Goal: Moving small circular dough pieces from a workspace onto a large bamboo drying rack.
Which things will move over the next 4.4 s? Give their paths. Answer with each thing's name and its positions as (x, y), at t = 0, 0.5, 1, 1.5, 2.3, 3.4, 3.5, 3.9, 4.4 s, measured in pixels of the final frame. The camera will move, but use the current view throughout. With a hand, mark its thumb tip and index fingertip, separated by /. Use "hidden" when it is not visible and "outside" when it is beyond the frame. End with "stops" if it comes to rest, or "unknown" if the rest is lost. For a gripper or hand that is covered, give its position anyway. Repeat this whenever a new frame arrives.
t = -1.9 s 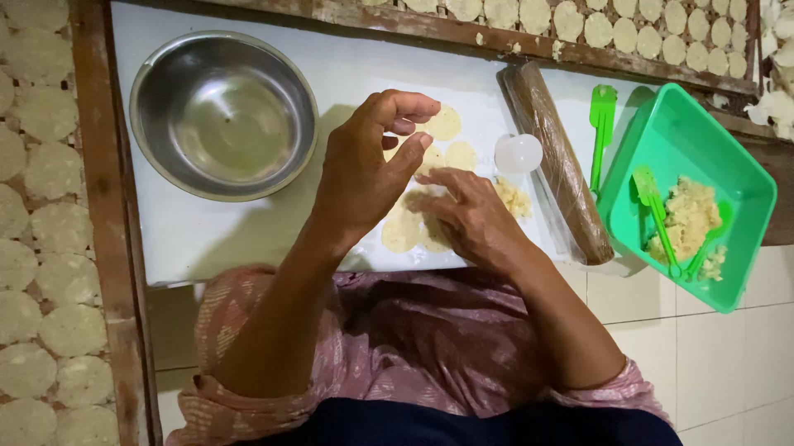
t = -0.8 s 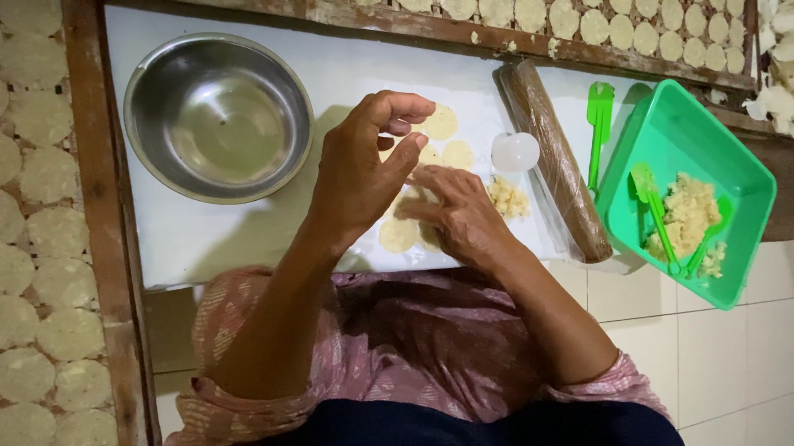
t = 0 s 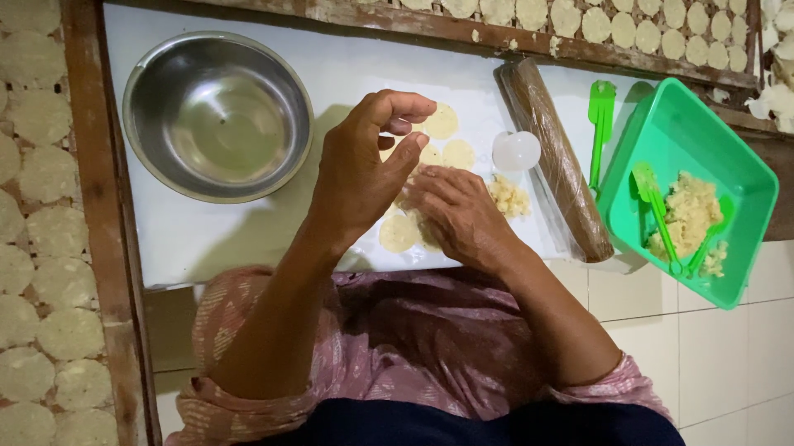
right hand: (422, 214)/(410, 204) (426, 218)/(415, 214) (430, 217)/(419, 213) (444, 222)/(444, 221) (532, 192)/(514, 182) (563, 196)/(539, 181) (560, 202)/(532, 185) (516, 202)/(516, 198) (534, 197)/(536, 170)

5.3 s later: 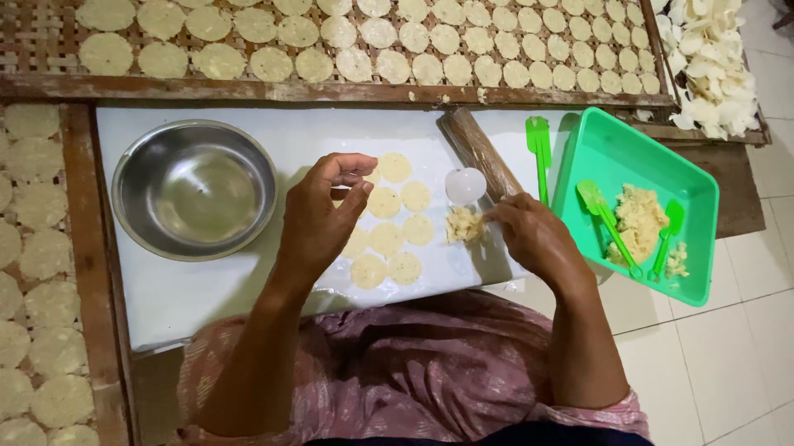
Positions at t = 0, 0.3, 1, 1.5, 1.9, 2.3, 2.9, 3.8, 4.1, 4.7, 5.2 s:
small dough scraps: (412, 95) (412, 95) (412, 95) (412, 95) (417, 100) (424, 125) (446, 97) (489, 94) (454, 87) (435, 93) (476, 213)
right hand: (504, 226)/(486, 223) (507, 210)/(493, 195) (507, 189)/(505, 171) (478, 132)/(468, 98) (450, 137)/(422, 101) (452, 134)/(431, 119) (483, 117)/(448, 99) (512, 128)/(493, 100) (475, 102)/(457, 86) (461, 91)/(447, 94) (480, 222)/(483, 213)

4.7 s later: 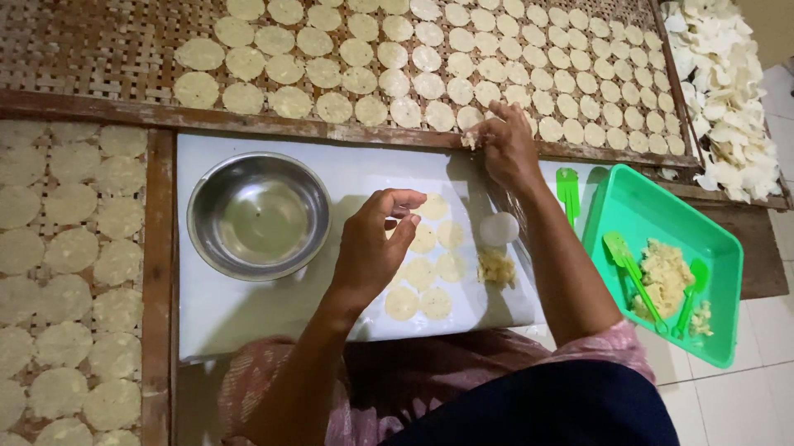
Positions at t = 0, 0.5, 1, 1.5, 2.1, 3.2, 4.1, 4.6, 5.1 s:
small dough scraps: (470, 139) (507, 247) hidden hidden hidden hidden hidden hidden hidden
left hand: (416, 216)/(421, 197) (421, 217)/(427, 198) (411, 210)/(414, 189) (392, 195)/(395, 172) (383, 196)/(387, 172) (190, 176)/(190, 147) (213, 201)/(206, 185) (222, 195)/(175, 173) (203, 190)/(169, 153)
right hand: (491, 136)/(478, 139) (508, 257)/(511, 249) (529, 264)/(522, 252) (515, 256)/(519, 246) (544, 236)/(537, 233) (373, 276)/(367, 230) (274, 264)/(293, 219) (384, 207)/(384, 185) (472, 191)/(474, 187)

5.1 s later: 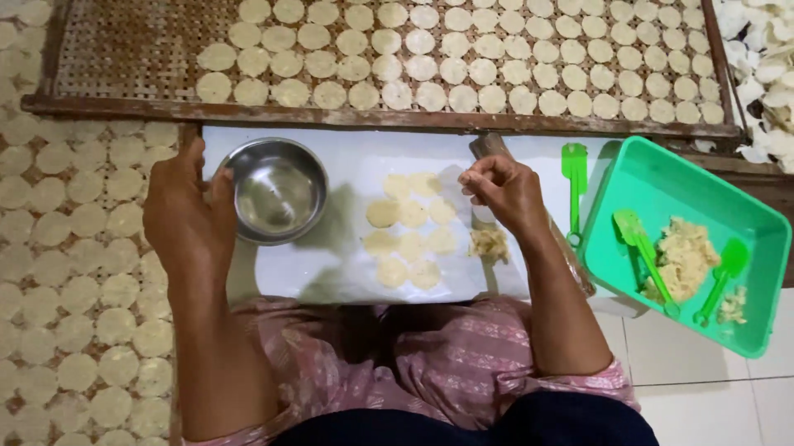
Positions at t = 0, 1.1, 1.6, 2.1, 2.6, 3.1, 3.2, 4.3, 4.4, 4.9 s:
round dough disc: (442, 211) (442, 199) (442, 199) (443, 199) (445, 160) (301, 32) (270, 28) (237, 19) (237, 18) (227, 22)
left hand: (225, 176)/(199, 148) (300, 183)/(290, 151) (294, 191)/(283, 158) (291, 192)/(278, 159) (314, 203)/(306, 170) (361, 254)/(362, 215) (365, 257)/(367, 218) (354, 231)/(349, 208) stops
right hand: (467, 178)/(469, 175) (442, 216)/(451, 202) (448, 203)/(448, 194) (450, 208)/(444, 192) (467, 153)/(461, 147) (313, 11)/(310, 18) (280, 1)/(282, 5) (258, 5)/(243, 8) (258, 8)/(244, 8) outside

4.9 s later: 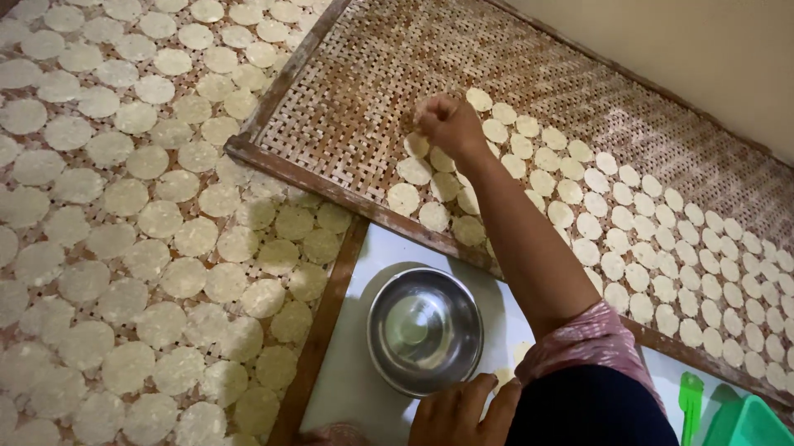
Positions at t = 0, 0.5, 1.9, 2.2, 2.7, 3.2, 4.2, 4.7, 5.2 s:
round dough disc: (576, 416) (576, 416) (576, 416) (576, 416) (576, 416) (576, 416) (575, 417) (574, 414) (616, 400)
left hand: (505, 398)/(510, 383) (507, 402)/(511, 392) (508, 399)/(513, 392) (507, 397)/(515, 388) (495, 402)/(507, 353) (473, 388)/(498, 344) (478, 400)/(509, 350) (481, 397)/(509, 350) (478, 404)/(508, 355)
right hand: (420, 117)/(420, 124) (435, 134)/(437, 136) (442, 134)/(437, 141) (452, 145)/(444, 144) (542, 208)/(541, 194) (613, 423)/(615, 424) (561, 419)/(562, 403) (562, 417)/(559, 399) (619, 391)/(601, 382)

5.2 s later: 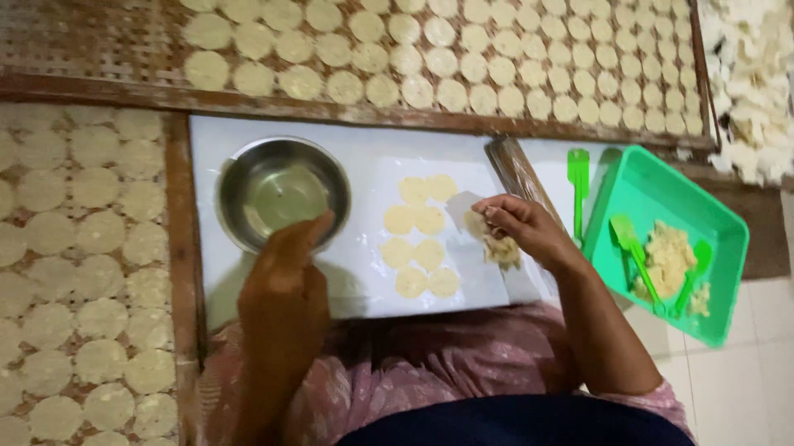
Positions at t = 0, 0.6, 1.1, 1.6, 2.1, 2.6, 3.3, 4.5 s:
round dough disc: (475, 223) outside outside outside outside outside hidden outside
left hand: (308, 276)/(323, 220) (288, 294)/(292, 242) (309, 271)/(303, 252) (313, 265)/(303, 261) (325, 276)/(289, 246) (335, 275)/(306, 248) (202, 276)/(214, 305) (222, 284)/(180, 238)
right hand: (490, 214)/(477, 211) outside outside outside outside outside (476, 148)/(476, 136) (455, 199)/(456, 189)

